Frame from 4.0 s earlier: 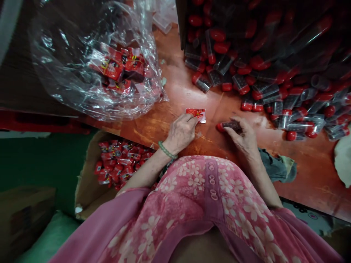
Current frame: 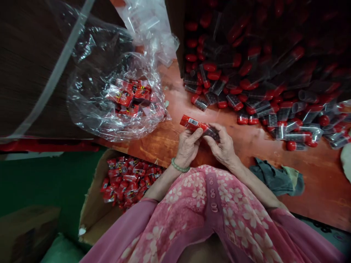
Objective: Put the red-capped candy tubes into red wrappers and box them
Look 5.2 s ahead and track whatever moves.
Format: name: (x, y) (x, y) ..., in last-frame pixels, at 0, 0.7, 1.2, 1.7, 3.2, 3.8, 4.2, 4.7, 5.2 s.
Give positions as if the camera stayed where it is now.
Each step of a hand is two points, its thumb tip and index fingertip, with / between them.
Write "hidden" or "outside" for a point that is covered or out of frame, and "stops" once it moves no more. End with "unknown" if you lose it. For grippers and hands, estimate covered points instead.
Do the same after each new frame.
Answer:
red-capped candy tube: (209, 131) (207, 130) (208, 128) (208, 126) (204, 131) (171, 149) (104, 182) hidden hidden
red printed wrapper: (194, 124) (192, 124) (196, 120) (198, 124) (203, 133) (172, 150) (104, 184) hidden hidden
left hand: (204, 129)/(203, 128) (203, 127)/(203, 128) (209, 126)/(206, 128) (210, 127)/(209, 133) (214, 134)/(219, 131) (180, 148)/(186, 142) (119, 175)/(117, 159) (197, 140)/(200, 131) (200, 137)/(200, 136)
right hand: (205, 137)/(206, 126) (205, 135)/(204, 126) (206, 134)/(207, 124) (210, 126)/(210, 124) (208, 136)/(206, 133) (184, 156)/(175, 149) (202, 140)/(200, 132) (201, 137)/(197, 135) (241, 126)/(234, 116)

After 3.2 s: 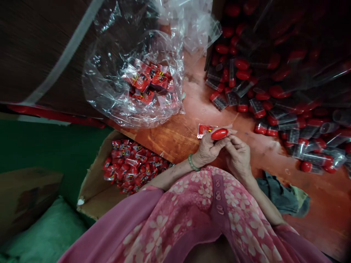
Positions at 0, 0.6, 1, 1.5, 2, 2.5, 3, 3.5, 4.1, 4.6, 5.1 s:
red-capped candy tube: (219, 134) (183, 147) (110, 167) hidden hidden hidden hidden hidden hidden hidden hidden
red printed wrapper: (218, 136) (184, 148) (110, 169) hidden hidden hidden hidden hidden hidden hidden hidden
red-capped candy tube: (262, 126) (262, 126) (262, 126) (262, 126) (263, 127) (242, 133) (235, 135) (239, 137) (225, 148) (228, 147) (231, 147)
left hand: (232, 140)/(236, 137) (194, 149)/(199, 142) (126, 162)/(125, 145) (208, 141)/(213, 131) (212, 138)/(212, 137) (208, 136)/(212, 132) (209, 133)/(209, 135) (213, 136)/(208, 137) (216, 147)/(212, 147) (216, 148)/(212, 148) (215, 151)/(212, 151)
right hand: (223, 141)/(221, 136) (196, 157)/(187, 148) (213, 141)/(211, 133) (212, 138)/(207, 135) (257, 135)/(252, 123) (240, 144)/(231, 128) (235, 138)/(231, 131) (235, 142)/(229, 136) (227, 152)/(223, 146) (229, 151)/(222, 146) (230, 152)/(224, 148)

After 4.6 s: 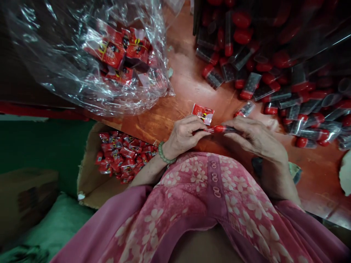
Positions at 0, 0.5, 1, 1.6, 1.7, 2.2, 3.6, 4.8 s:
red-capped candy tube: (225, 129) (227, 130) (221, 137) (229, 125) (226, 128) (221, 135) (219, 132) (211, 113)
red printed wrapper: (208, 131) (208, 131) (210, 137) (207, 134) (208, 134) (202, 135) (203, 130) (200, 110)
left hand: (211, 132)/(208, 132) (211, 136)/(207, 136) (210, 137)/(204, 139) (211, 138)/(206, 136) (211, 138)/(206, 135) (212, 139)/(207, 137) (208, 119)/(207, 127) (209, 115)/(205, 123)
right hand: (226, 134)/(219, 130) (227, 135)/(220, 131) (222, 139)/(221, 139) (226, 133)/(224, 128) (224, 135)/(223, 131) (221, 141)/(213, 138) (217, 136)/(209, 126) (214, 119)/(211, 109)

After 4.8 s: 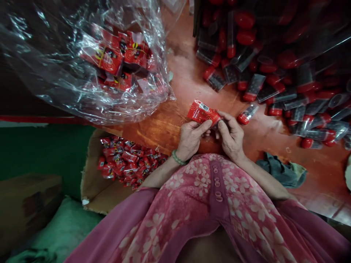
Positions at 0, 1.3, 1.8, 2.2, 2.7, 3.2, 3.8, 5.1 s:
red-capped candy tube: (214, 118) (211, 122) (210, 117) (210, 112) (205, 118) (207, 116) (206, 112) (114, 169)
red printed wrapper: (202, 114) (192, 114) (195, 107) (200, 105) (189, 103) (192, 99) (193, 103) (113, 171)
left hand: (213, 120)/(208, 127) (206, 116)/(207, 114) (201, 114)/(207, 120) (208, 114)/(210, 126) (201, 107)/(207, 112) (201, 109)/(200, 113) (203, 108)/(202, 115) (128, 171)/(124, 169)
right hand: (218, 123)/(213, 113) (204, 131)/(209, 111) (207, 123)/(207, 112) (212, 115)/(213, 112) (204, 127)/(205, 114) (207, 124)/(210, 114) (206, 122)/(209, 110) (206, 127)/(207, 114)

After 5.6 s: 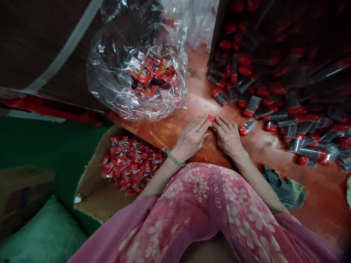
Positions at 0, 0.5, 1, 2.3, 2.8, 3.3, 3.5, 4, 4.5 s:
red-capped candy tube: (247, 127) (244, 129) (240, 133) (234, 135) (226, 144) (234, 132) (231, 132) (229, 140) (223, 148)
red printed wrapper: hidden hidden hidden (215, 130) (217, 142) (214, 136) (214, 138) (213, 139) (209, 145)
left hand: (205, 134)/(210, 123) (211, 130)/(213, 129) (212, 127)/(210, 131) (217, 135)/(213, 135) (220, 141)/(215, 140) (213, 137)/(212, 138) (213, 142)/(213, 139) (213, 142)/(211, 141) (214, 148)/(212, 146)
right hand: (215, 131)/(212, 124) (241, 132)/(235, 121) unknown

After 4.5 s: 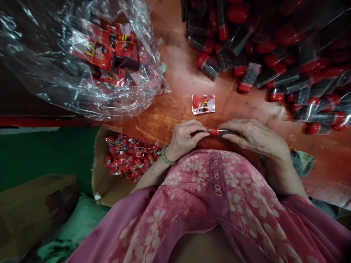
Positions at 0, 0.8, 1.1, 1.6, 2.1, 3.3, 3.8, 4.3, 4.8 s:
stack of flat red wrappers: (203, 104) (203, 104) (203, 104) (203, 104) (203, 104) (203, 104) (197, 105) (201, 98) (195, 106)
red-capped candy tube: (221, 132) (224, 134) (222, 135) (219, 135) (216, 139) (202, 135) (162, 141) hidden hidden
red printed wrapper: (204, 131) (202, 133) (207, 137) (207, 137) (205, 139) (197, 139) (159, 143) hidden hidden
left hand: (210, 134)/(208, 132) (213, 135)/(210, 135) (214, 142)/(213, 143) (217, 145)/(210, 145) (216, 147)/(208, 147) (201, 125)/(205, 133) (162, 140)/(171, 142) unknown
right hand: (222, 136)/(216, 132) (223, 140)/(209, 134) (221, 141)/(211, 137) (218, 141)/(213, 135) (215, 144)/(212, 139) (200, 135)/(194, 118) (197, 120)/(192, 101) (202, 104)/(199, 102) (194, 126)/(193, 105)

